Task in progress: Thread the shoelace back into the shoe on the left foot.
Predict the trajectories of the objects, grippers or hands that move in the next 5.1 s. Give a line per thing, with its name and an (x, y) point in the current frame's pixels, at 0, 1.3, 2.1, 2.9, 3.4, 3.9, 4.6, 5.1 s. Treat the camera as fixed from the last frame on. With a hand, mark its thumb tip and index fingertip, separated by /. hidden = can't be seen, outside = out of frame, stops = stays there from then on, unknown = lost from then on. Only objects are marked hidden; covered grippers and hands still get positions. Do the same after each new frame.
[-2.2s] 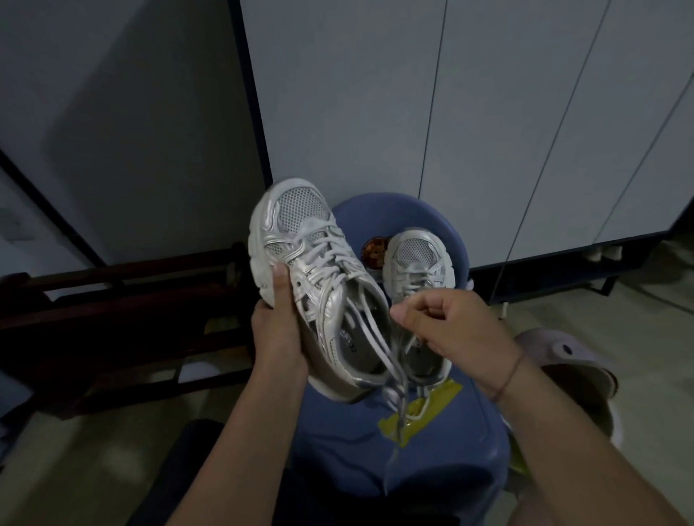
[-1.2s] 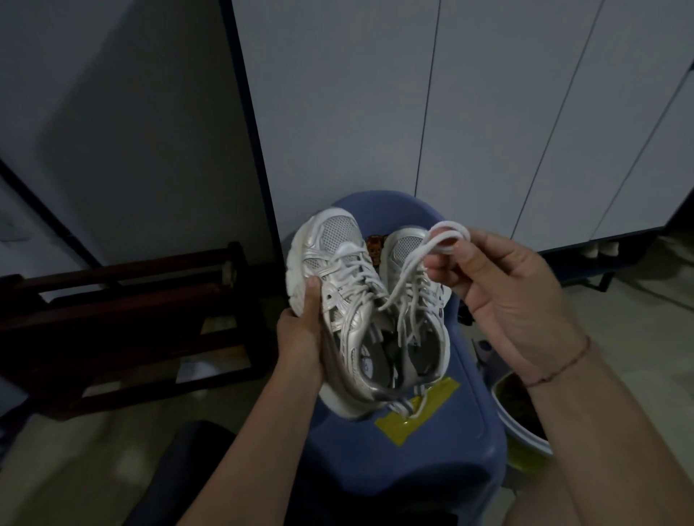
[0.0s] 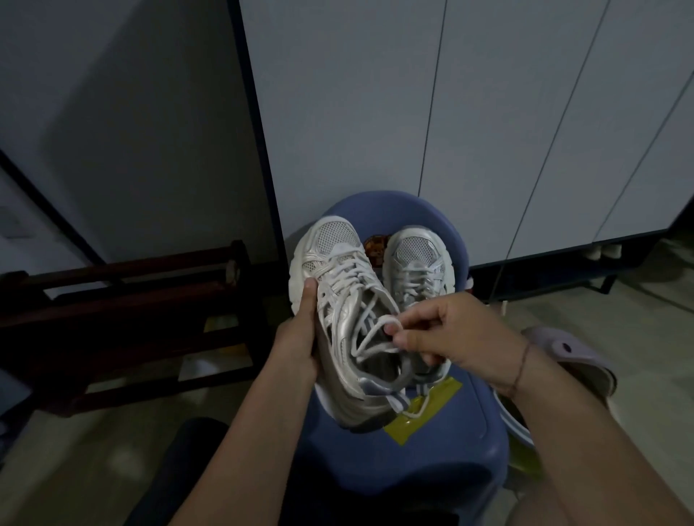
white and silver sneaker: (347, 317) (346, 298) (357, 306) (359, 310) (332, 282) (332, 282) hidden hidden
white and silver sneaker: (419, 291) (419, 291) (419, 291) (444, 289) (410, 289) (399, 313) (401, 311) (403, 306)
left hand: (323, 268)/(336, 298) (325, 259)/(324, 279) (343, 285)/(312, 291) (346, 286)/(311, 292) (386, 261)/(386, 265) (368, 270)/(365, 275) (351, 274)/(369, 276) (361, 278)/(366, 286)
right hand: (389, 336)/(383, 331) (369, 307)/(364, 292) (385, 302)/(385, 300) (442, 296)/(473, 268) (419, 306)/(427, 259) (418, 292)/(435, 286) (449, 269)/(436, 272) (407, 285)/(419, 289)

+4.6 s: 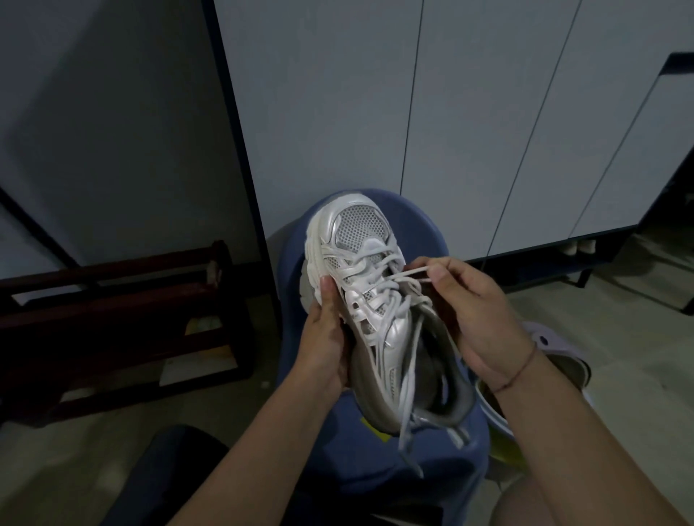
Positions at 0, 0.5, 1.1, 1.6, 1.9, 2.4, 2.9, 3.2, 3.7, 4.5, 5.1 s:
left hand: (332, 273)/(350, 275) (340, 277)/(346, 285) (327, 269)/(340, 280) (356, 265)/(359, 268) (355, 270)/(351, 269) (352, 266)/(353, 269) (340, 263)/(345, 264) (334, 267)/(343, 262) (340, 267)/(336, 265) (341, 273)/(334, 269) (360, 264)/(352, 266)
right hand: (427, 267)/(414, 270) (386, 283)/(398, 286) (378, 289)/(388, 292) (387, 293)/(389, 277) (408, 292)/(412, 294) (409, 297)/(417, 297) (423, 268)/(419, 280) (416, 272)/(423, 266) (401, 289)/(408, 283) (398, 308)/(390, 296) (410, 265)/(408, 280)

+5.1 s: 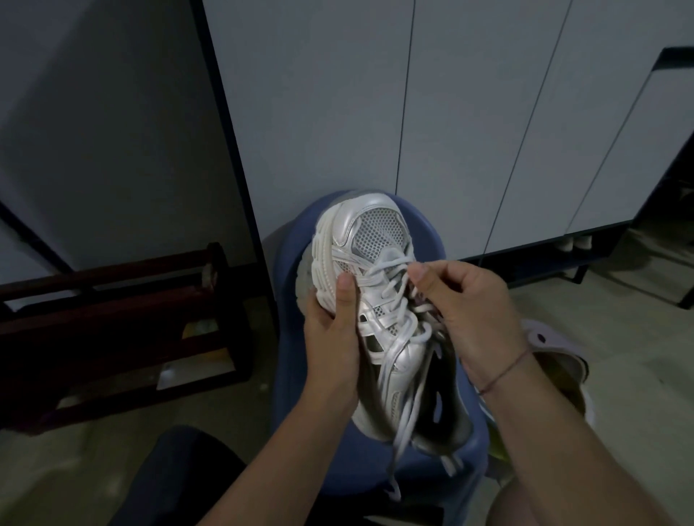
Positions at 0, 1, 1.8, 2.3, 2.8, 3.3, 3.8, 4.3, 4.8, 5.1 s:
white and silver sneaker: (382, 318) (359, 306) (348, 307) (349, 305) (350, 304) (347, 304) (350, 304) (359, 312) (360, 314) (366, 315)
left hand: (355, 266)/(348, 268) (333, 274)/(320, 270) (313, 271)/(309, 275) (314, 272)/(314, 273) (316, 270)/(310, 271) (311, 265)/(310, 266) (313, 262)/(320, 263) (326, 261)/(341, 263) stops
right hand: (405, 266)/(403, 281) (371, 309)/(400, 307) (352, 306)/(369, 326) (356, 324)/(378, 342) (371, 307)/(389, 341) (367, 310)/(385, 330) (373, 304)/(393, 333) (381, 304)/(396, 307) (392, 295)/(397, 297) (407, 286)/(403, 305)

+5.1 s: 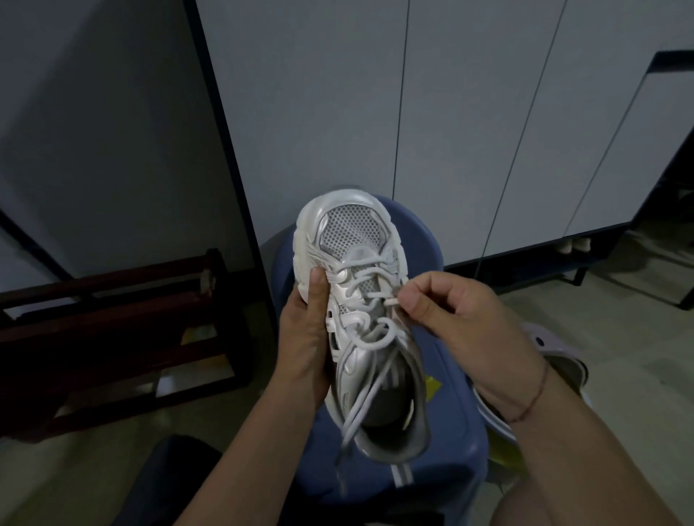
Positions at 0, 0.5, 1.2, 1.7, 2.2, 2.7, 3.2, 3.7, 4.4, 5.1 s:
white and silver sneaker: (362, 321) (351, 312) (355, 308) (358, 310) (358, 311) (342, 310) (356, 315) (361, 319) (351, 315) (334, 302)
left hand: (325, 266)/(340, 267) (311, 266)/(326, 267) (324, 270)/(311, 276) (328, 281)/(312, 278) (327, 280)/(310, 280) (306, 272)/(302, 277) (319, 266)/(336, 266) (328, 265)/(338, 266) (313, 268)/(332, 268) (300, 266)/(293, 265)
right hand: (401, 292)/(398, 311) (425, 268)/(419, 292) (387, 299)/(386, 302) (383, 283)/(380, 315) (379, 302)/(377, 298) (356, 310)/(353, 306) (429, 252)/(434, 305) (420, 272)/(423, 304) (433, 258)/(424, 286) (361, 308)/(377, 333)

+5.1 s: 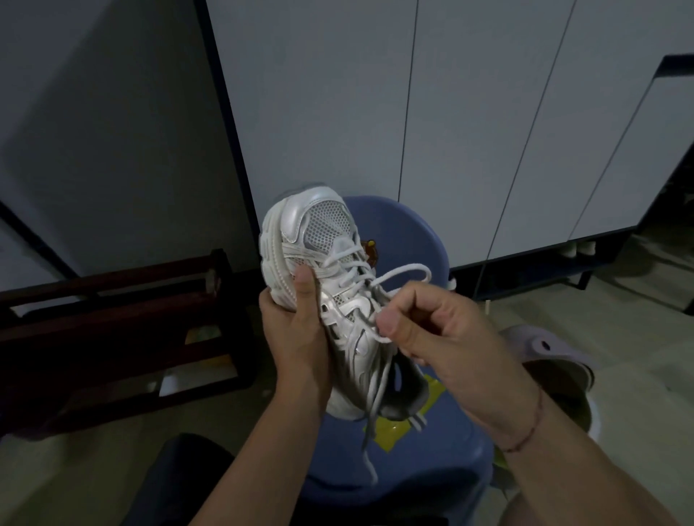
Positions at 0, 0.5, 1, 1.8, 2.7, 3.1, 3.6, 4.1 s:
white and silver sneaker: (342, 304) (347, 312) (346, 304) (329, 304) (346, 316) (353, 317) (345, 311) (354, 311)
left hand: (308, 268)/(300, 266) (310, 265)/(321, 267) (314, 271)/(307, 273) (292, 267)/(288, 277) (312, 265)/(323, 269) (320, 267)/(328, 273) (315, 259)/(313, 264) (320, 264)/(328, 262)
right hand: (371, 310)/(386, 335) (405, 301)/(398, 302) (389, 303)/(389, 312) (340, 374)/(345, 409) (381, 324)/(380, 311) (393, 306)/(398, 316) (406, 282)/(403, 283) (433, 271)/(441, 316)

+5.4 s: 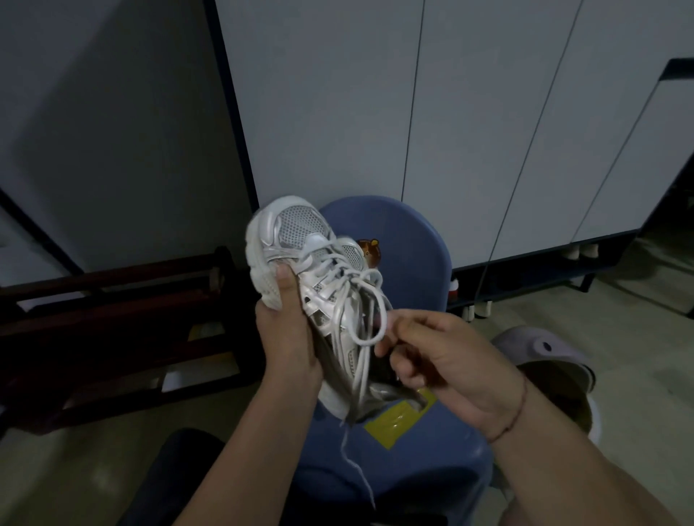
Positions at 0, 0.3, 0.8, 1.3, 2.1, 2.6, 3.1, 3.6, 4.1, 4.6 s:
white and silver sneaker: (325, 306) (331, 305) (326, 313) (339, 309) (329, 316) (321, 310) (342, 319) (331, 312) (335, 309) (330, 305)
left hand: (285, 262)/(299, 267) (292, 261)/(299, 268) (282, 265)/(299, 272) (302, 265)/(312, 270) (283, 267)/(308, 279) (276, 261)/(298, 270) (303, 268)/(315, 276) (290, 262)/(308, 273) (298, 258)/(314, 267) (291, 259)/(302, 266)
right hand: (380, 320)/(372, 336) (377, 326)/(379, 335) (395, 311)/(392, 318) (362, 340)/(371, 357) (418, 290)/(405, 321) (399, 323)/(390, 330) (374, 320)/(360, 320) (401, 311)/(395, 327) (411, 309)/(397, 287) (367, 365)/(389, 356)

